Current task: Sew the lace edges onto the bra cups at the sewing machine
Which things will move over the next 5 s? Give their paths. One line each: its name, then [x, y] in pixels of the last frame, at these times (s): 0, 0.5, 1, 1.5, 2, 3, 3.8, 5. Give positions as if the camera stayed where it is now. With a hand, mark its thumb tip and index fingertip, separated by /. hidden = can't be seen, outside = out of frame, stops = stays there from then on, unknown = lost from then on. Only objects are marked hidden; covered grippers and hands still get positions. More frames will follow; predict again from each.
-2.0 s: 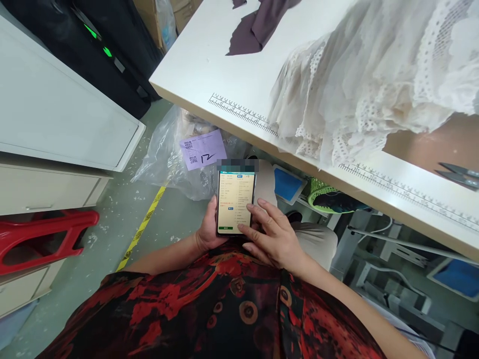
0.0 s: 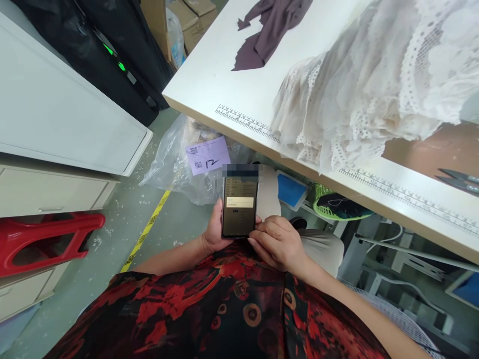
black smartphone: [240, 204] [240, 206] [241, 206] [242, 203] [232, 198] [233, 193] stops
left hand: [220, 197]/[252, 205] [221, 199]/[247, 200] [222, 200]/[244, 199] [224, 199]/[246, 198] [212, 194]/[248, 201] [211, 189]/[249, 195] stops
right hand: [252, 238]/[250, 236] [252, 238]/[250, 236] [254, 224]/[250, 215] [242, 219]/[239, 199] [263, 220]/[253, 209] [258, 226]/[254, 210] [239, 250]/[229, 228] [242, 251]/[229, 233]

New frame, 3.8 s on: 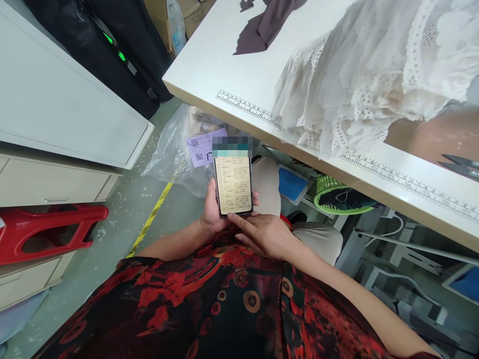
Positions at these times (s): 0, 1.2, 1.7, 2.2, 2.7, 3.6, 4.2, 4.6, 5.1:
black smartphone: [234, 181] [233, 180] [234, 180] [234, 181] [238, 186] [246, 189] [301, 175] [376, 156] outside
left hand: [212, 179]/[250, 181] [211, 178]/[250, 180] [213, 177]/[250, 181] [214, 176]/[250, 182] [217, 186]/[242, 182] [227, 184]/[260, 186] unknown
right hand: [238, 236]/[229, 214] [240, 236]/[228, 218] [240, 234]/[230, 217] [247, 227]/[237, 214] [255, 213]/[251, 196] [269, 210]/[267, 182] [300, 224]/[302, 183] [406, 251]/[366, 205] outside

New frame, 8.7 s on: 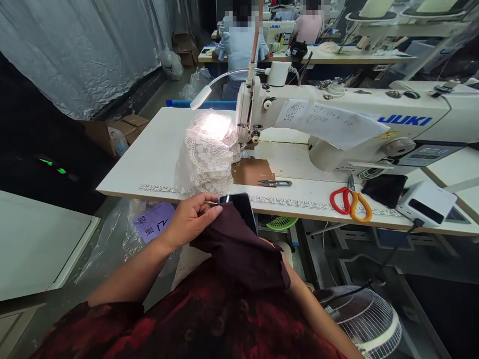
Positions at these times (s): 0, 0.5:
left hand: [220, 208]/[219, 203] [255, 181]/[256, 182]
right hand: [254, 256]/[245, 248] [252, 269]/[241, 252]

